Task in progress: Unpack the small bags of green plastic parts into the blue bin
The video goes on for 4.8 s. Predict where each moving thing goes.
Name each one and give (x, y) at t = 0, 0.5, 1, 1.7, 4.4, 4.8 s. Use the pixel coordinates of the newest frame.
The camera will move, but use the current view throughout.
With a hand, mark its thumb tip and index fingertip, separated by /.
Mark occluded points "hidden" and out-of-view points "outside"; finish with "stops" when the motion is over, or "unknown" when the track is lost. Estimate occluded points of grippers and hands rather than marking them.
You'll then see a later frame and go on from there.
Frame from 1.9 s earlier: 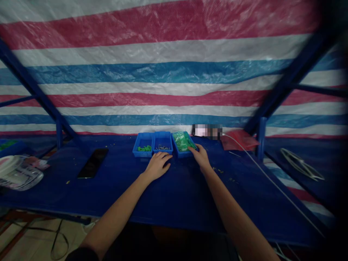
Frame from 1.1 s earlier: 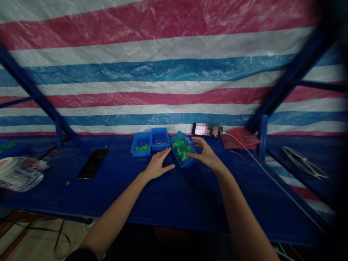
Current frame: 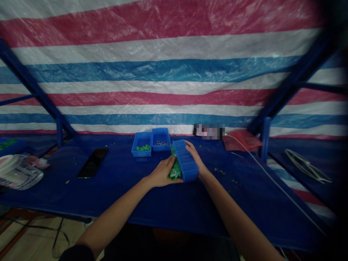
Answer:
blue plastic bin: (185, 159) (183, 169) (183, 171) (190, 171) (180, 143) (180, 143)
pile of small bags of green parts: (175, 169) (171, 178) (168, 175) (174, 191) (184, 177) (183, 178)
left hand: (183, 183)/(179, 154) (183, 191)/(182, 164) (172, 181)/(171, 175) (181, 171)/(171, 148) (183, 181)/(179, 156) (172, 200)/(168, 167)
right hand: (185, 146)/(183, 141) (177, 157)/(176, 145) (175, 160)/(175, 147) (181, 156)/(182, 145) (192, 138)/(191, 136) (196, 163)/(194, 154)

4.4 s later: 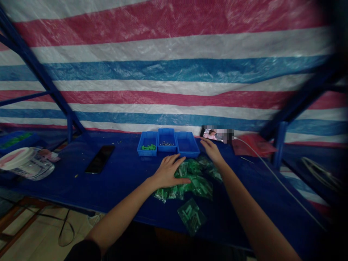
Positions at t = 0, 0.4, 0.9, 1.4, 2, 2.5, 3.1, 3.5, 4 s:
blue plastic bin: (166, 140) (166, 140) (166, 140) (166, 140) (166, 142) (166, 141) (133, 174) (140, 178) (144, 175)
bunch of metal screws: (166, 144) (166, 144) (166, 144) (166, 144) (166, 147) (166, 146) (134, 184) (141, 187) (145, 185)
left hand: (189, 184)/(186, 157) (178, 202)/(174, 169) (181, 182)/(179, 166) (167, 155)/(162, 144) (161, 149)/(160, 148) (159, 149)/(159, 147) (124, 195)/(123, 190) (131, 199)/(131, 191) (139, 193)/(131, 178)
right hand: (200, 140)/(198, 138) (203, 166)/(201, 156) (181, 191)/(182, 169) (154, 204)/(152, 185) (157, 202)/(155, 180) (158, 199)/(155, 178) (157, 198)/(156, 178) stops

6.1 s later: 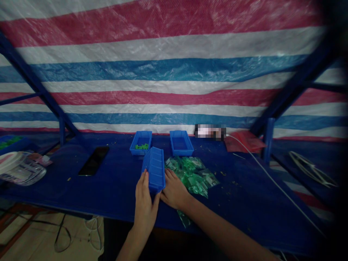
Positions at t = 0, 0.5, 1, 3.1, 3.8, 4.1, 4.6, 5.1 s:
blue plastic bin: (154, 169) (157, 170) (156, 170) (158, 152) (159, 148) (163, 145) stops
left hand: (157, 189)/(147, 172) (159, 191)/(158, 173) (157, 190)/(160, 177) (158, 156)/(140, 143) (155, 154)/(149, 149) (160, 154)/(154, 148) (160, 154)/(155, 146) (169, 154)/(171, 153)

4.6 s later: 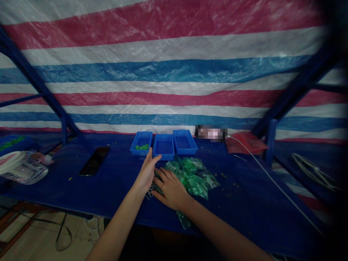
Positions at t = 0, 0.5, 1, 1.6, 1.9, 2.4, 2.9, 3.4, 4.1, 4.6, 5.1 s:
blue plastic bin: (141, 144) (141, 144) (141, 144) (141, 144) (143, 144) (137, 149) (121, 167) (125, 167) (138, 170) (145, 173) (144, 173)
bunch of green plastic wall plugs: (142, 147) (142, 147) (142, 147) (142, 147) (144, 146) (133, 154) (119, 176) (131, 174) hidden hidden hidden
left hand: (161, 154)/(155, 146) (169, 154)/(172, 153) (175, 156)/(183, 147) (168, 151)/(170, 140) (138, 144)/(133, 143) (127, 148)/(125, 149) (112, 170)/(107, 174) (134, 178)/(114, 169) (140, 189)/(129, 172) (140, 193)/(146, 178) (138, 193)/(146, 180)

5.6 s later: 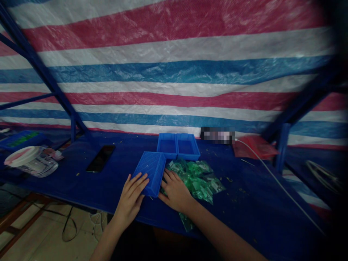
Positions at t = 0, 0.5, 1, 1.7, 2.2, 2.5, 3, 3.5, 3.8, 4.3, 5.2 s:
blue plastic bin: (150, 173) (147, 172) (147, 171) (142, 166) (133, 151) (141, 146) (146, 148) (149, 147) (146, 146) stops
left hand: (141, 191)/(149, 179) (141, 191)/(146, 179) (140, 190)/(146, 180) (139, 187)/(137, 174) (128, 156)/(113, 155) (139, 154)/(131, 149) (143, 155)/(136, 154) (149, 151)/(145, 144) (164, 152)/(163, 147) (161, 154)/(160, 153) (163, 155)/(159, 155)
right hand: (156, 192)/(155, 176) (156, 192)/(155, 176) (156, 192)/(155, 176) (156, 192)/(154, 176) (156, 191)/(154, 175) (156, 191)/(154, 175) (156, 191)/(154, 174) (165, 178)/(160, 172) (197, 153)/(200, 145) (197, 155)/(197, 152) (200, 164)/(204, 155)

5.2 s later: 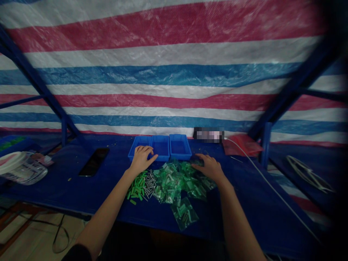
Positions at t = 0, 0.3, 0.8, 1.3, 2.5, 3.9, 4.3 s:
small clear bag of green parts: (198, 164) (198, 162) (203, 162) (184, 141) (166, 149) (180, 146) (178, 148)
left hand: (157, 155)/(153, 156) (158, 152)/(155, 146) (158, 148)/(158, 148) (170, 146)/(171, 147) (163, 146)/(163, 148) (165, 149)/(165, 148) (165, 149)/(165, 148)
right hand: (193, 163)/(197, 154) (195, 161)/(198, 151) (201, 161)/(205, 155) (189, 137)/(187, 137) (171, 150)/(172, 150) (183, 147)/(182, 143) (181, 148)/(180, 144)

